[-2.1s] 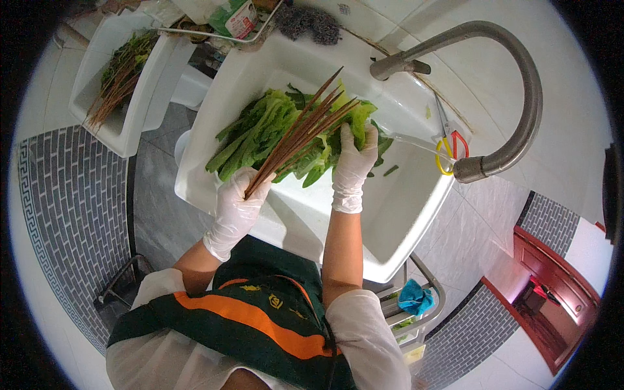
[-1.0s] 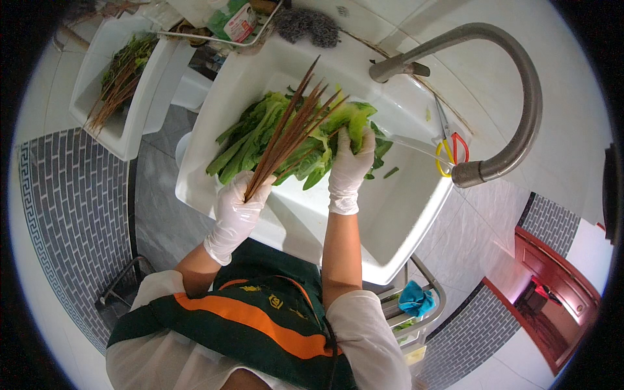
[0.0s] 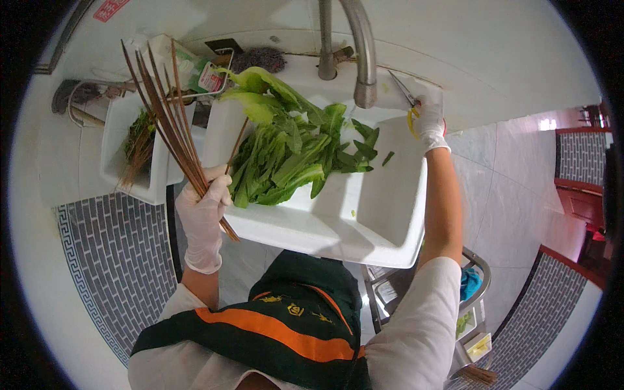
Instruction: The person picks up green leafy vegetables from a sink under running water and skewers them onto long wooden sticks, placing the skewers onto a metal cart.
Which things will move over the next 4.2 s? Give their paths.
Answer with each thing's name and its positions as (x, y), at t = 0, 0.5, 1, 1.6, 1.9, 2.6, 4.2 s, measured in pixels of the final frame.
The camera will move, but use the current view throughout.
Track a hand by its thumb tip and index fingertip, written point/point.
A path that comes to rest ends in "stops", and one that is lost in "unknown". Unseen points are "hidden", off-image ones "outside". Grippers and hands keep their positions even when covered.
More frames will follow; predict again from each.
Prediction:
bundle of wooden skewers: (178, 141) (180, 148) (181, 151) (211, 166) (321, 193) (389, 257) (221, 178)
red and yellow scissors: (415, 105) (303, 196) (328, 170) (425, 99) (409, 99) stops
skewer with green leaves: (258, 93) (267, 92) (258, 91) (298, 134) (395, 190) (470, 341) hidden
left hand: (225, 180)/(225, 172) (232, 188)/(230, 177) (229, 186)/(227, 174) (253, 216)/(253, 205) (327, 250)/(331, 237) (385, 281)/(382, 277) (232, 218)/(233, 209)
right hand: (412, 110)/(419, 100) (322, 177)/(287, 196) (328, 153)/(315, 169) (433, 108)/(437, 106) (343, 245)/(340, 226) (448, 344)/(448, 342) (293, 127)/(298, 120)

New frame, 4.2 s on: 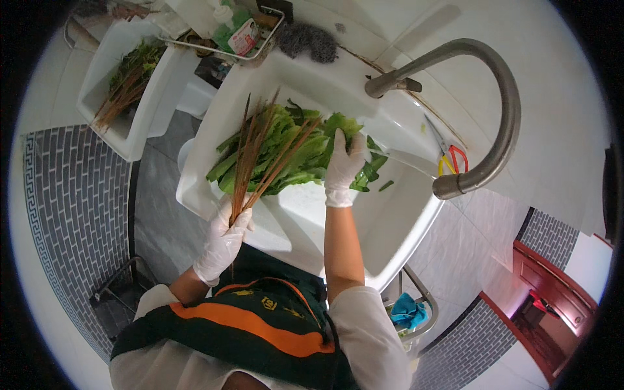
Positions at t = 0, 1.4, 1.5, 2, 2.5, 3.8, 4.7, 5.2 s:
bundle of wooden skewers: (247, 161) (259, 176) (251, 178) (221, 190) (202, 196) (265, 182) (176, 170) (141, 166)
red and yellow scissors: (448, 153) (448, 153) (448, 153) (448, 153) (448, 153) (448, 153) (445, 148) (322, 261)
skewer with green leaves: (336, 130) (361, 141) (352, 143) (280, 160) (261, 169) (371, 187) (307, 155) (299, 96)
left hand: (247, 213)/(250, 201) (264, 227)/(260, 224) (261, 227)/(253, 227) (229, 229)/(224, 227) (211, 230)/(207, 225) (257, 243)/(254, 235) (222, 229)/(223, 211) (210, 214)/(209, 195)
right hand: (339, 132)/(346, 127) (362, 161)/(370, 155) (353, 165)/(362, 159) (289, 183)/(295, 170) (323, 148)/(327, 150) (384, 182)/(390, 168) (446, 159)/(459, 148) (335, 255)/(301, 253)

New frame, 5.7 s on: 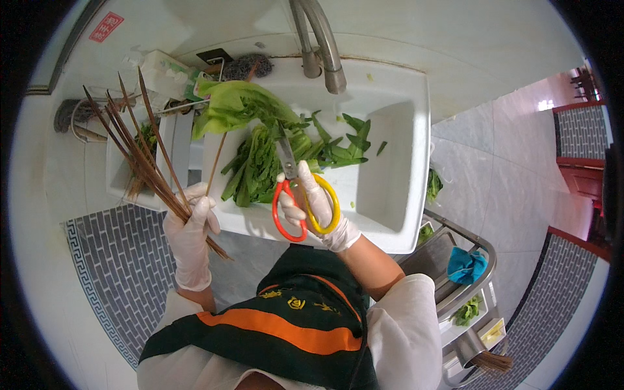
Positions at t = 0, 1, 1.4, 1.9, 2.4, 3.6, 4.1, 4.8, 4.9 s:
bundle of wooden skewers: (153, 174) (149, 171) (146, 175) (142, 181) (141, 181) (163, 180) (234, 178) (342, 221) (346, 227)
red and yellow scissors: (294, 181) (320, 171) (315, 193) (314, 171) (327, 167) (402, 102) (399, 86) stops
skewer with green leaves: (234, 105) (230, 105) (225, 107) (223, 122) (218, 115) (229, 124) (309, 153) (516, 335) (506, 329)
left hand: (203, 200)/(201, 188) (200, 201)/(198, 188) (198, 205)/(196, 192) (196, 217)/(196, 203) (194, 212)/(194, 199) (208, 210)/(207, 199) (263, 223)/(268, 210) (339, 247)/(345, 244) (342, 251)/(346, 248)
right hand: (308, 161)/(282, 183) (331, 155)/(306, 176) (338, 183)/(299, 198) (340, 149)/(297, 174) (344, 147)/(311, 168) (397, 106)/(405, 96) (322, 190)/(315, 187) (490, 338)/(493, 333) (482, 334)/(484, 332)

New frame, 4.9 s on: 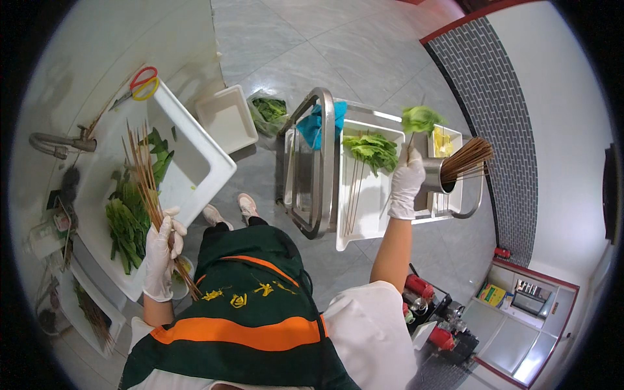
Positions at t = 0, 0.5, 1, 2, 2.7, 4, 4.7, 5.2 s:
bundle of wooden skewers: (151, 200) (132, 225) (114, 291) (115, 205) (122, 218) (118, 283) (113, 251) (115, 237)
skewer with green leaves: (420, 120) (372, 149) hidden hidden hidden hidden hidden hidden
skewer with green leaves: hidden hidden (103, 267) (115, 155) (111, 173) (109, 241) (115, 204) (116, 193)
long green leaf: hidden hidden hidden hidden hidden (116, 191) (123, 160) (127, 157)
left hand: (163, 215)/(174, 211) (151, 240)/(157, 227) (128, 290)/(129, 280) (127, 233)/(128, 224) (138, 246)/(138, 238) (136, 292)/(134, 285) (132, 267)/(131, 260) (134, 259)/(134, 250)
right hand: (402, 148)/(404, 144) (377, 162)/(380, 156) (171, 194)/(175, 193) (124, 125)/(124, 123) (111, 159)/(110, 154) (119, 194)/(121, 188) (117, 152)/(119, 144) (117, 139)/(117, 144)

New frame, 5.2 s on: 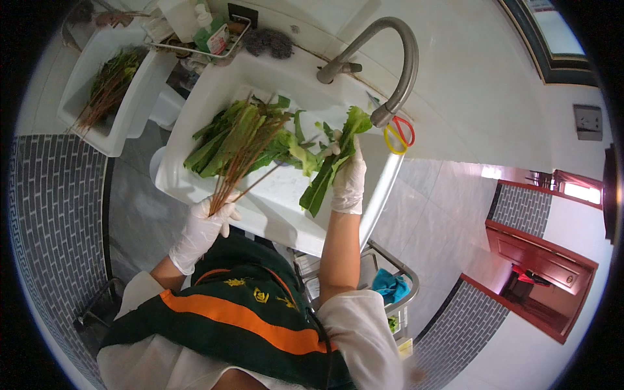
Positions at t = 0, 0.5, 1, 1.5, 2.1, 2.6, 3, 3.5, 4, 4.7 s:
bundle of wooden skewers: (239, 161) (266, 164) (265, 162) (247, 159) (235, 157) (267, 198) (299, 201) (301, 202) (268, 192) (169, 169)
skewer with green leaves: (297, 152) (327, 164) (328, 161) (336, 164) (319, 152) (356, 198) (432, 347) (383, 322) (384, 319) hidden
long green leaf: (339, 154) (345, 152) (343, 156) (342, 168) hidden hidden hidden hidden hidden hidden
left hand: (229, 206)/(236, 197) (242, 213)/(250, 205) (242, 212)/(250, 207) (240, 218)/(250, 216) (235, 219)/(248, 215) (274, 229)/(281, 224) (291, 230)/(293, 225) (296, 232)/(295, 227) (261, 223)/(269, 219) (179, 210)/(185, 198)
right hand: (358, 138)/(348, 130) (356, 152)/(344, 136) (352, 149)/(339, 143) (348, 154)/(332, 146) (353, 137)/(340, 128) (306, 213)/(298, 211) (407, 345)/(405, 340) (368, 322)/(369, 321) (370, 312)/(374, 312) (248, 130)/(259, 134)

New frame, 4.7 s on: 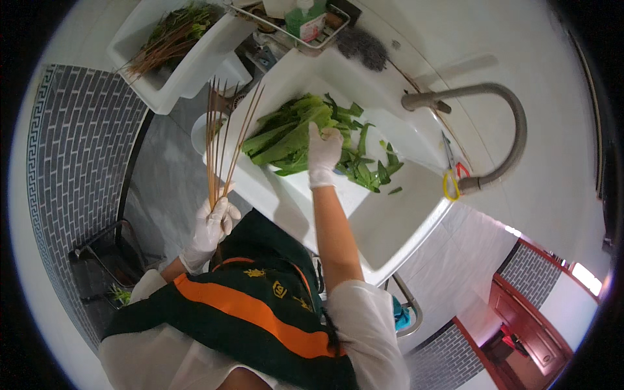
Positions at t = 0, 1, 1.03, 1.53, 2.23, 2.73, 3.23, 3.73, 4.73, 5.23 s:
bundle of wooden skewers: (220, 151) (273, 146) (272, 147) (265, 146) (233, 155) (217, 148) (256, 140) (258, 145) (276, 144) (281, 146)
skewer with green leaves: hidden (360, 123) (359, 123) (348, 129) (290, 136) (280, 131) (331, 150) (349, 155) (382, 152) (388, 157)
left hand: (222, 199)/(231, 186) (262, 194)/(262, 194) (262, 194)/(260, 194) (256, 196)/(255, 195) (229, 200)/(229, 200) (216, 199)/(215, 200) (246, 200)/(242, 199) (247, 209)/(243, 207) (260, 209)/(255, 209) (266, 213)/(260, 213)
right hand: (313, 129)/(323, 136) (363, 136)/(365, 128) (362, 136)/(365, 128) (355, 137)/(359, 131) (331, 138)/(332, 138) (337, 127)/(340, 126) (390, 142)/(383, 129) (372, 152)/(375, 141) (398, 157)/(404, 149) (403, 160)/(410, 156)

